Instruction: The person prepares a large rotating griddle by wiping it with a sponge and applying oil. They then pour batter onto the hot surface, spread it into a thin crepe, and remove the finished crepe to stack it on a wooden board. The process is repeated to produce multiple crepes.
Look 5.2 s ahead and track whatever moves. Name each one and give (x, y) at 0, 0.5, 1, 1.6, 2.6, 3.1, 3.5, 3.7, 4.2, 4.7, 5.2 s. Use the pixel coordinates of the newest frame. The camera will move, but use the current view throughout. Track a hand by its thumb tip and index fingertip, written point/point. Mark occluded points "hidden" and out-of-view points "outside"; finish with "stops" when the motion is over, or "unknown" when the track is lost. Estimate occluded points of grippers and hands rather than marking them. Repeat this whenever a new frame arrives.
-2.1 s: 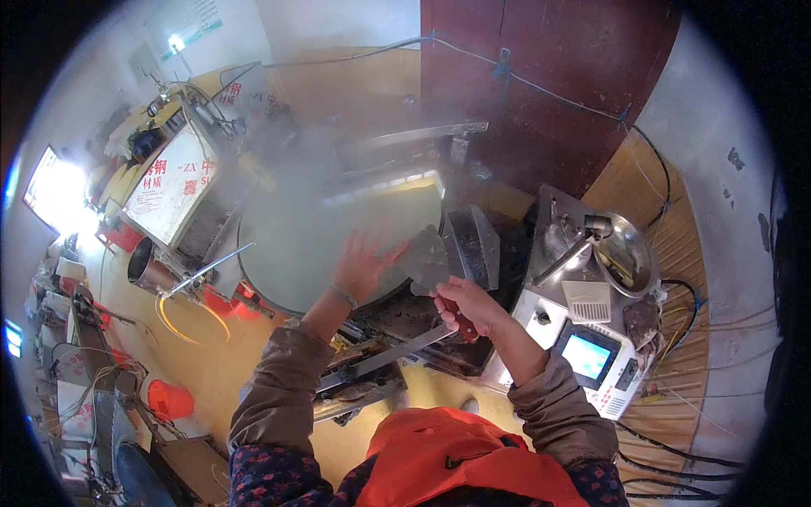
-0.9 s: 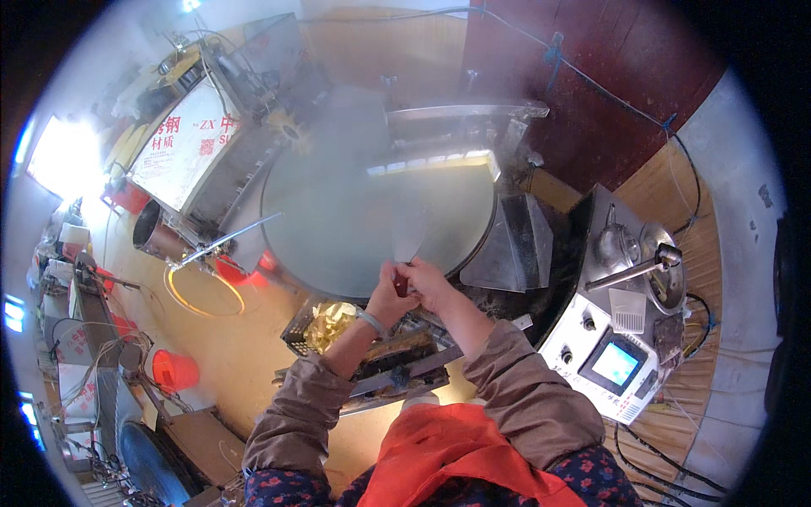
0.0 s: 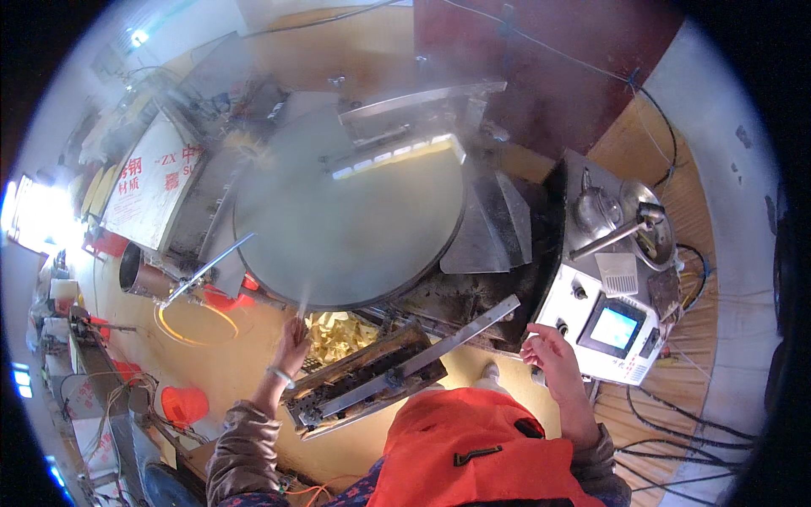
metal scraper with red-brown handle: (303, 308) (317, 317) (490, 336) (633, 283) (631, 275) stops
small steel oil kettle: (596, 209) (596, 209) (596, 209) (596, 209) (596, 209) (585, 215) (578, 215) (599, 213) (675, 239) (674, 252) (656, 244)
yellow oiling sponge with metal handle: (646, 240) (646, 240) (646, 240) (646, 240) (639, 225) (648, 218) (628, 223) (629, 223) (632, 224) (638, 227) (638, 229)
left hand: (307, 343)/(306, 325) (297, 333)/(303, 339) (464, 377)/(461, 376) (620, 305)/(618, 293) (602, 239)/(592, 227) (584, 214)/(569, 213) (561, 196)/(561, 194) (594, 188)/(585, 173) (677, 214)/(670, 210) (687, 238)/(675, 234) (675, 235)/(665, 227)
right hand: (535, 342)/(529, 330) (567, 357)/(559, 350) (656, 317)/(677, 313) (665, 311)/(672, 303) (635, 244)/(634, 233) (666, 214)/(662, 206) (648, 208)/(643, 206) stops

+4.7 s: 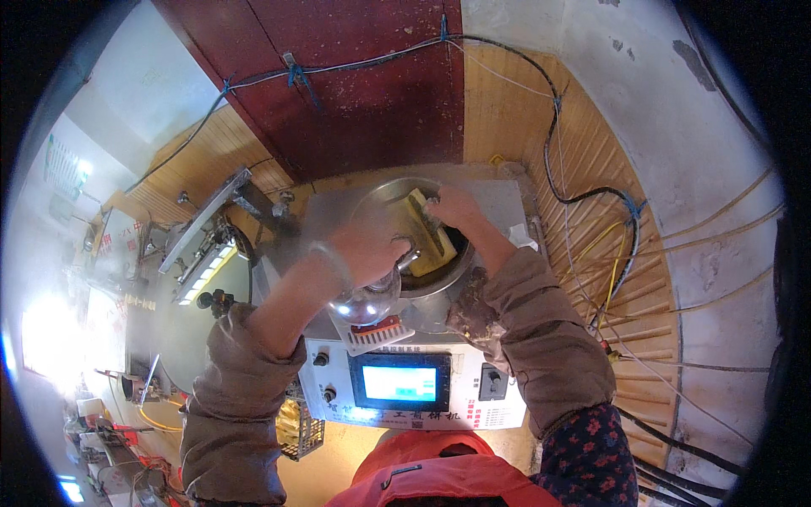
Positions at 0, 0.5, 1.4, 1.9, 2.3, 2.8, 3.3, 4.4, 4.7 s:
small steel oil kettle: (365, 286) (369, 276) (345, 242) (348, 277) (311, 275) (321, 266) (318, 267) (318, 267) hidden
steel basin: (413, 237) (413, 237) (413, 237) (413, 237) (413, 237) (413, 237) (408, 238) outside outside
yellow oiling sponge with metal handle: (424, 233) (429, 235) (420, 232) (422, 233) (423, 233) (428, 229) (424, 228) (321, 500) outside
left hand: (405, 243)/(388, 246) (419, 237)/(404, 233) (381, 189)/(366, 193) (361, 228)/(355, 232) (276, 262)/(281, 256) (298, 246)/(301, 249) (380, 263)/(374, 273) outside outside
right hand: (428, 207)/(441, 199) (428, 207)/(440, 202) (427, 209)/(441, 201) (428, 210)/(442, 198) (433, 208)/(449, 201) (431, 204)/(451, 192) (429, 201)/(447, 192) (292, 504)/(293, 488) outside

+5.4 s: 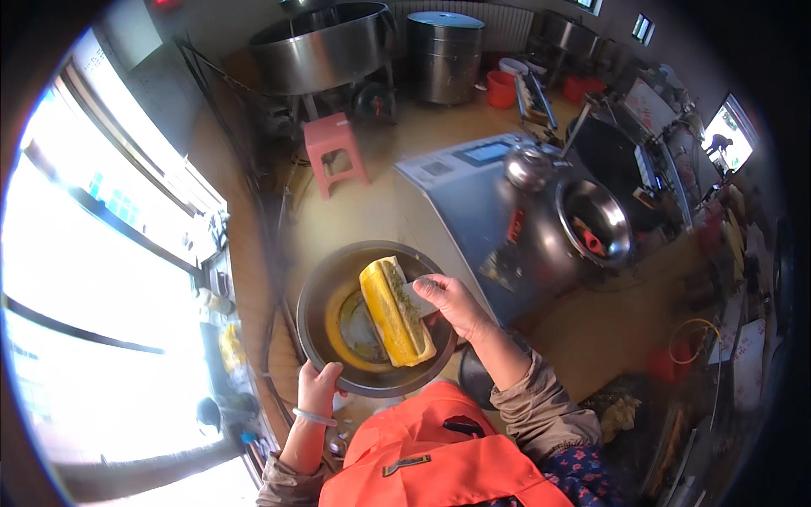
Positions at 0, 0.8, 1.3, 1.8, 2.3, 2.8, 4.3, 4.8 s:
steel basin: (378, 318) (362, 102) (460, 55) (554, 59) (583, 87) (572, 84) (563, 80) (563, 78)
yellow oiling sponge with metal handle: (397, 312) (365, 99) (466, 59) (563, 68) (614, 138) (621, 169) (618, 170) (611, 162)
left hand: (337, 364)/(341, 361) (324, 112)/(325, 114) (434, 54)/(435, 55) (537, 58)/(534, 58) (564, 77)/(563, 77) (549, 71)/(549, 71) (541, 65)/(541, 65) (542, 64)/(542, 64)
right hand: (419, 283)/(412, 285) (377, 89)/(376, 97) (483, 57)/(479, 64) (580, 70)/(575, 73) (627, 141)/(624, 146) (628, 169)/(630, 176) (626, 166)/(628, 176) (619, 159)/(619, 167)

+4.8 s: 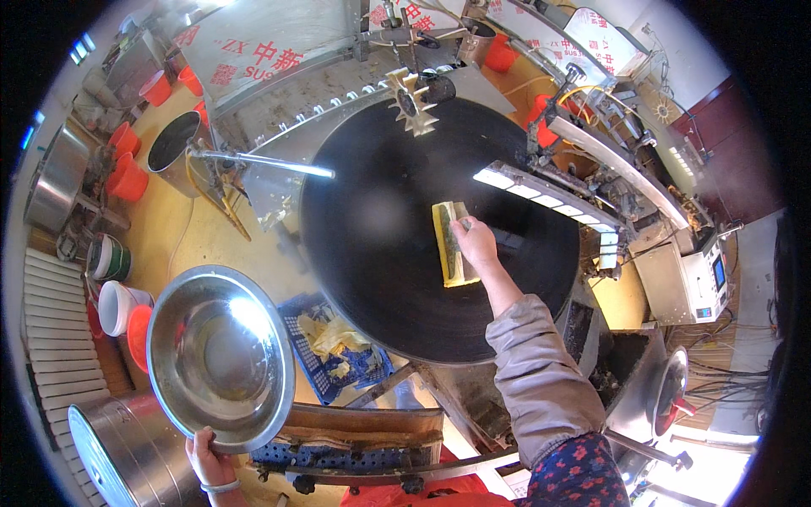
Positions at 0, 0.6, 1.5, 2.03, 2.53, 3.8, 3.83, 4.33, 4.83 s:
steel basin: (221, 359) (214, 373) (207, 379) (204, 383) (201, 384) (188, 396) stops
yellow oiling sponge with metal handle: (455, 243) (436, 261) (411, 276) (406, 285) (402, 295) (357, 316) (357, 316) (349, 307) (338, 298)
left hand: (203, 429)/(204, 430) (200, 441)/(201, 443) (197, 446)/(195, 443) (196, 449)/(194, 448) (196, 450)/(194, 449) (188, 459)/(185, 458) stops
right hand: (454, 222)/(461, 223) (436, 239)/(444, 242) (414, 255)/(421, 258) (408, 264)/(416, 267) (404, 275)/(412, 278) (357, 298)/(367, 298) (356, 297)/(366, 297) (346, 288)/(357, 289) (335, 278)/(344, 280)

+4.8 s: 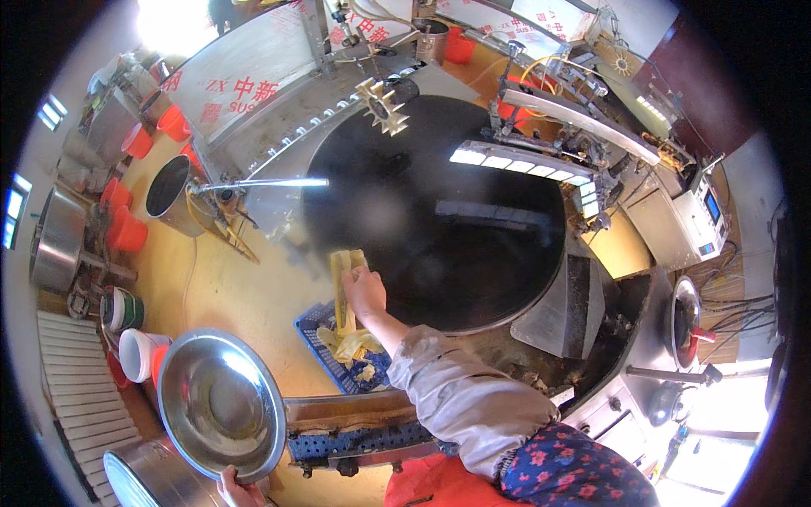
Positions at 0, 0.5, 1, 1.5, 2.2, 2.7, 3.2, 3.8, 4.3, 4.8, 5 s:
steel basin: (222, 406) (226, 386) (246, 367) (241, 376) (237, 383) (239, 385) (240, 384) (248, 370) (251, 363) (251, 375) (250, 379)
yellow oiling sponge with metal handle: (351, 292) (346, 278) (544, 256) (463, 209) (421, 200) (388, 224) (481, 207) (494, 212) (435, 231) stops
left hand: (229, 467)/(230, 465) (227, 449)/(230, 453) (240, 433)/(241, 438) (238, 440)/(239, 444) (237, 446)/(236, 450) (237, 448)/(239, 454) (244, 446)/(247, 452) (244, 438)/(244, 438) (245, 431)/(244, 430) (247, 441)/(247, 443) (245, 444)/(245, 446)
right hand: (345, 273)/(354, 274) (358, 256)/(361, 263) (548, 237)/(549, 242) (462, 188)/(471, 193) (420, 179)/(427, 184) (384, 201)/(391, 209) (481, 184)/(484, 193) (490, 193)/(495, 202) (433, 212)/(439, 214) (433, 214)/(440, 219) (433, 217)/(440, 221)

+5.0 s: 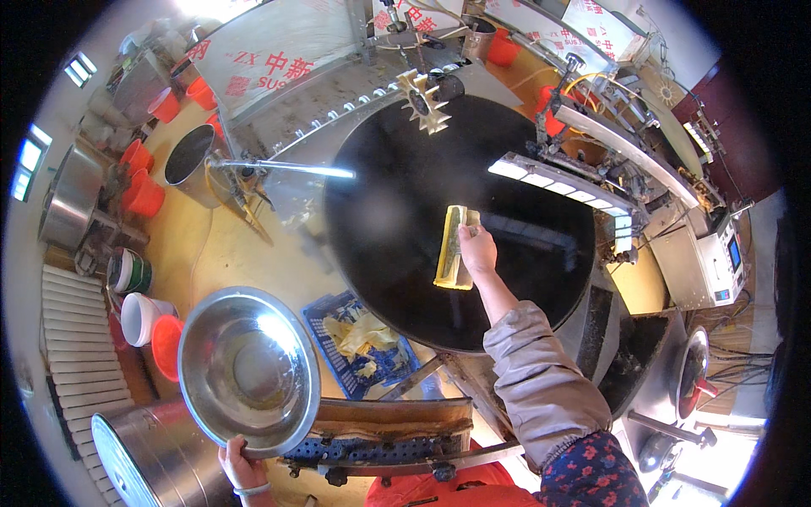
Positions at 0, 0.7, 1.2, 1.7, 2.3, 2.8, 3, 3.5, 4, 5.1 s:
steel basin: (248, 371) (245, 379) (242, 381) (240, 384) (235, 390) (231, 395) (236, 392) (256, 394) outside (664, 490)
yellow oiling sponge with metal handle: (457, 247) (453, 267) (447, 286) (436, 308) (412, 316) (388, 305) (379, 299) (440, 304) outside (674, 486)
left hand: (236, 437)/(235, 439) (236, 444)/(235, 443) (235, 445)/(233, 446) (233, 446)/(232, 449) (229, 450)/(229, 457) (227, 452)/(227, 450) (231, 450)/(231, 448) (231, 463)/(230, 463) outside (653, 497)/(651, 495)
right hand: (461, 226)/(468, 231) (458, 246)/(464, 250) (449, 268)/(457, 269) (438, 289)/(443, 292) (412, 297)/(420, 297) (387, 288)/(394, 292) (378, 282)/(385, 287) (493, 301)/(468, 296) outside (667, 494)/(669, 491)

